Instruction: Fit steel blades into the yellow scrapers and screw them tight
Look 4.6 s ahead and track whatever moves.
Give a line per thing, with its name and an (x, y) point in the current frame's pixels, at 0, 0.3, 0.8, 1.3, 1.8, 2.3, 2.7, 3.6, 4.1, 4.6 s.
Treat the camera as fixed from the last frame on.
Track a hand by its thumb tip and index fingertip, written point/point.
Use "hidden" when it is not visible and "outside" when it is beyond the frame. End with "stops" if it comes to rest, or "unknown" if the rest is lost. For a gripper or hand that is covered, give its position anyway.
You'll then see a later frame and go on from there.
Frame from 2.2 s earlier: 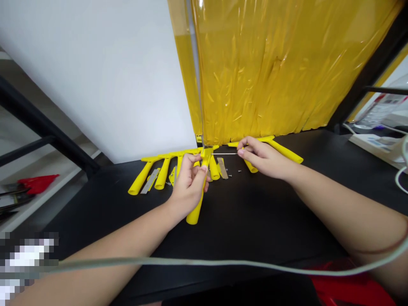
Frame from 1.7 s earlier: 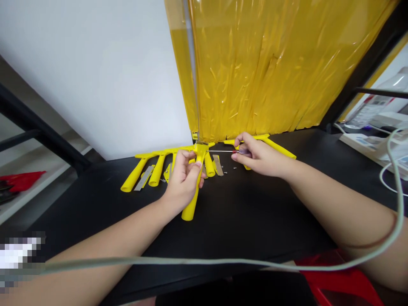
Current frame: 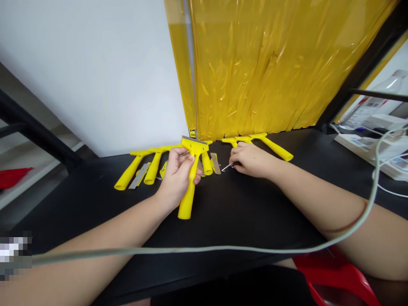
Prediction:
yellow scraper with fitted blade: (192, 177) (192, 177) (194, 179) (204, 192) (205, 198) stops
small screwdriver: (231, 164) (232, 167) (234, 169) (245, 149) (231, 162) (229, 152) (239, 147) (229, 152) (227, 158) (226, 162)
left hand: (196, 156)/(186, 154) (198, 157)/(187, 155) (200, 159)/(194, 156) (216, 171)/(210, 171) (218, 179)/(217, 176) (219, 182)/(219, 181) (219, 185)/(218, 183) (220, 185)/(221, 184) stops
right hand: (234, 166)/(233, 168) (235, 169)/(233, 171) (236, 168)/(235, 173) (224, 160)/(222, 159) (220, 173)/(221, 170) (233, 163)/(227, 157) (238, 140)/(245, 124) (230, 154)/(235, 136) (228, 162)/(229, 144) (233, 158)/(233, 152)

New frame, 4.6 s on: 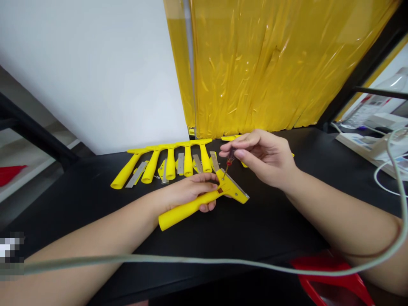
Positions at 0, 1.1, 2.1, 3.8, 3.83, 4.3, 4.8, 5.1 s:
yellow scraper with fitted blade: (201, 201) (201, 202) (201, 201) (186, 165) (187, 163) (203, 164) (206, 150) (211, 153)
small screwdriver: (228, 162) (232, 162) (231, 164) (254, 137) (254, 139) (264, 150) hidden hidden
left hand: (221, 187)/(222, 186) (220, 187)/(223, 187) (221, 188)/(224, 189) (196, 152)/(197, 143) (195, 151)/(198, 141) (217, 153)/(209, 140) (218, 135)/(211, 126) (216, 139)/(216, 129)
right hand: (235, 158)/(235, 152) (232, 157)/(238, 149) (233, 161)/(241, 154) (248, 140)/(246, 140) (247, 142)/(246, 142) (239, 154)/(243, 151) (239, 157)/(244, 154) (240, 156)/(246, 154)

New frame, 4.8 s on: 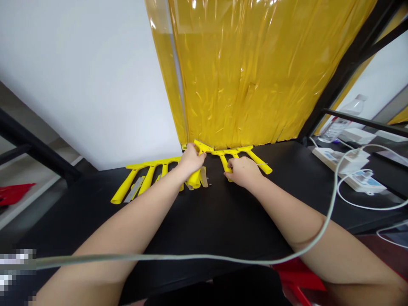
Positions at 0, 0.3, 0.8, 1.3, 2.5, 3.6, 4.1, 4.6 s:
yellow scraper with fitted blade: (197, 167) (202, 168) (207, 167) (212, 169) stops
small screwdriver: hidden hidden hidden hidden (239, 172) (238, 211) stops
left hand: (207, 154)/(201, 146) (206, 157)/(206, 147) (209, 158)/(209, 156) (212, 159)/(211, 158) (198, 187)/(201, 185) (198, 189)/(201, 184) (198, 188)/(201, 183) (194, 181)/(201, 180)
right hand: (226, 173)/(230, 170) (226, 172)/(231, 170) (228, 172)/(231, 170) (227, 173)/(231, 171) (217, 184)/(216, 181) unknown

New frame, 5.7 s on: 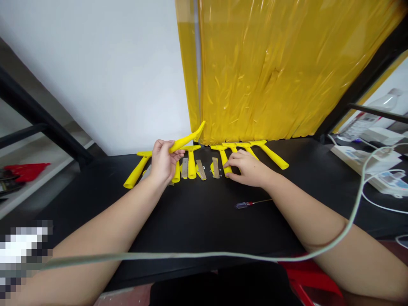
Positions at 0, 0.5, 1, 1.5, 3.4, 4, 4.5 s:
yellow scraper handle: (187, 140) (180, 138) (178, 138) (179, 139) (188, 144) (191, 161) (194, 165)
steel blade: (215, 167) (215, 167) (215, 167) (215, 167) (215, 167) (215, 165) (216, 176)
yellow clamp plate: (212, 168) (212, 168) (212, 168) (212, 168) (212, 168) (213, 167) (214, 179)
left hand: (175, 143)/(167, 146) (181, 153)/(181, 142) (189, 164)/(188, 148) (189, 165)/(189, 150) (191, 147)/(193, 148) (195, 166)/(193, 168) (199, 171)/(195, 175)

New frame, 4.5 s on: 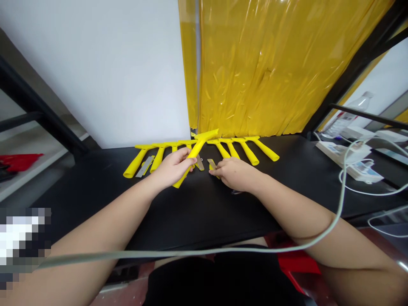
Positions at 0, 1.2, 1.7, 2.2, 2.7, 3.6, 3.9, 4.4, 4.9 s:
yellow scraper handle: (193, 155) (198, 161) (194, 159) (182, 162) (188, 176) (189, 181) stops
steel blade: (213, 167) (206, 187) (208, 187) (209, 181) (222, 152) (219, 161) (218, 161) (219, 158) (225, 156)
yellow clamp plate: (212, 168) (206, 182) (212, 185) stops
left hand: (198, 159)/(194, 163) (202, 167)/(199, 169) (196, 169)/(197, 160) (191, 154)/(191, 146) (198, 170)/(203, 165) (202, 177)/(206, 169) (203, 175)/(207, 166) stops
right hand: (219, 175)/(210, 174) (221, 192)/(208, 187) (221, 194)/(210, 186) (221, 185)/(216, 182) (225, 159)/(225, 153) (219, 168)/(222, 153) (219, 169)/(221, 151) (219, 167)/(220, 157) (226, 154)/(227, 143)

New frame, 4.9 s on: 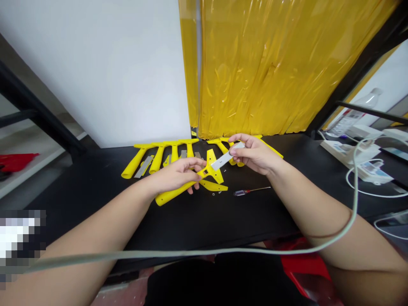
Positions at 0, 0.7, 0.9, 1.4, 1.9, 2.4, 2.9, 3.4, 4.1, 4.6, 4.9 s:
yellow scraper handle: (191, 180) (197, 178) (197, 178) (199, 183) (202, 181) (198, 169) (194, 168) (186, 161) (184, 160) (193, 169) (195, 172)
steel blade: (228, 156) (223, 173) (222, 172) (223, 176) (228, 178) (220, 163) (215, 161) (206, 153) (203, 151) (212, 163) (216, 167)
yellow clamp plate: (214, 186) (214, 186) (214, 186) (214, 186) (214, 186) (214, 186) (214, 186) (214, 186) (208, 188) (234, 150) (231, 156)
left hand: (203, 179)/(210, 167) (204, 182)/(215, 164) (202, 182)/(216, 169) (206, 187)/(222, 172) (206, 189)/(227, 185) (200, 177)/(221, 173) (199, 174)/(215, 169) (193, 167)/(207, 161) (190, 165)/(204, 159) (196, 174)/(212, 172) (199, 177)/(216, 176)
right hand: (229, 154)/(229, 143) (219, 170)/(222, 153) (219, 171)/(229, 154) (220, 174)/(226, 158) (223, 175)/(225, 160) (249, 188)/(261, 180) unknown

